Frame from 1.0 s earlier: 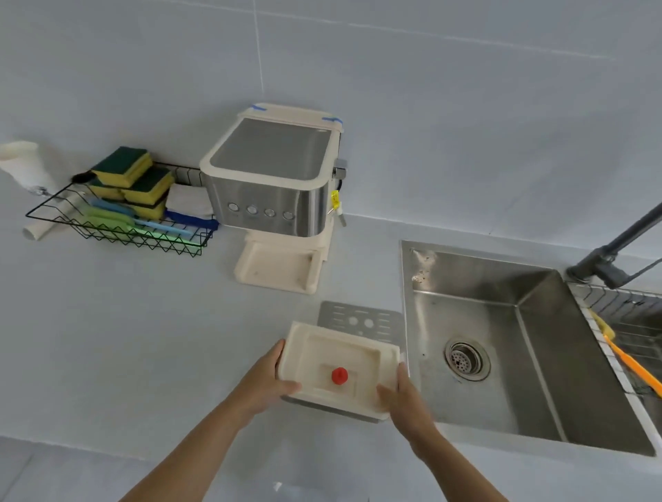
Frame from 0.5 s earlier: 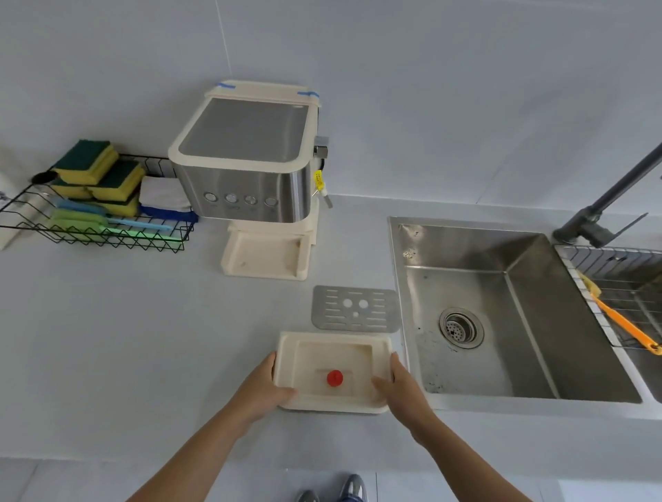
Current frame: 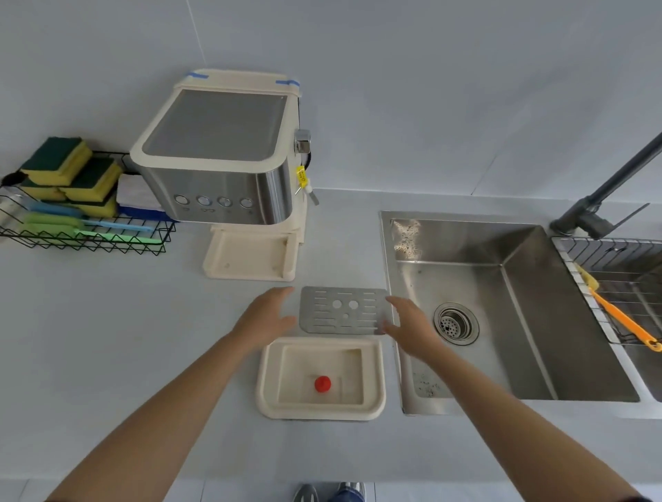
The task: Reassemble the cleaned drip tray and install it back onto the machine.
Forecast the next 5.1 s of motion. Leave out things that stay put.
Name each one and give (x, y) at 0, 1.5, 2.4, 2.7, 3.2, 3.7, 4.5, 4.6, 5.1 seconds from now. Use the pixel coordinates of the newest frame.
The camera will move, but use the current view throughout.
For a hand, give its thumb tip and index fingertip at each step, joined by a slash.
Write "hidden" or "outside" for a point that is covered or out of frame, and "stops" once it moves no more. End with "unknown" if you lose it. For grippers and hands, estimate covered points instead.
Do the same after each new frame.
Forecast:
cream plastic drip tray with red float: (321, 378) (321, 378) (321, 378) (321, 378) (321, 378) (324, 378) (318, 368) (309, 359) (247, 294)
slotted metal drip grate: (344, 311) (346, 302) (322, 376) (320, 376) (319, 376) (323, 376) (319, 366) (310, 357) (241, 286)
left hand: (296, 317)/(291, 283) (319, 316)/(306, 277) (290, 355)/(267, 350) (285, 355)/(267, 352) (286, 356)/(268, 356) (282, 361)/(262, 350) (272, 368)/(264, 349) (263, 361)/(255, 341) (204, 289)/(202, 283)
right hand: (381, 323)/(386, 292) (379, 333)/(379, 286) (353, 393)/(358, 343) (349, 391)/(358, 340) (349, 392)/(356, 346) (357, 380)/(372, 349) (373, 367)/(365, 339) (366, 358)/(356, 328) (299, 291)/(284, 282)

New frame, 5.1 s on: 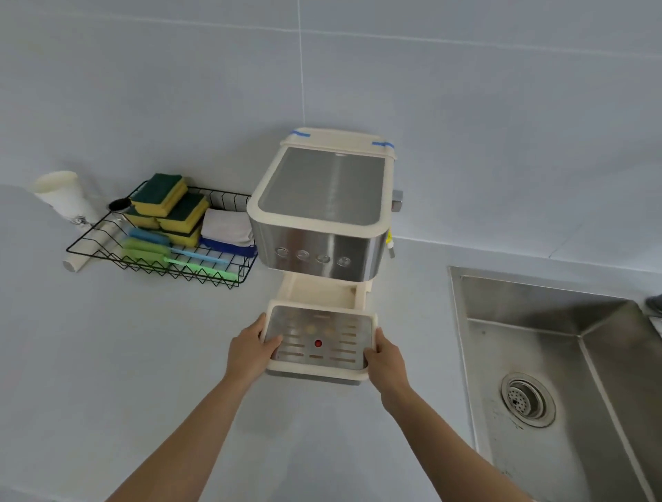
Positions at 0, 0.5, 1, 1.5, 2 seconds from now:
cream plastic drip tray with red float: (319, 343) (316, 322) (319, 312) stops
slotted metal drip grate: (319, 337) (316, 317) (319, 308) (321, 305) (320, 302)
left hand: (280, 334)/(276, 326) (281, 313)/(274, 303) (287, 299)/(278, 294) (289, 295)/(283, 299) (290, 293)/(282, 283)
right hand: (372, 348)/(356, 335) (363, 329)/(354, 317) (363, 321)/(354, 307) (363, 315)/(359, 303) (357, 311)/(362, 300)

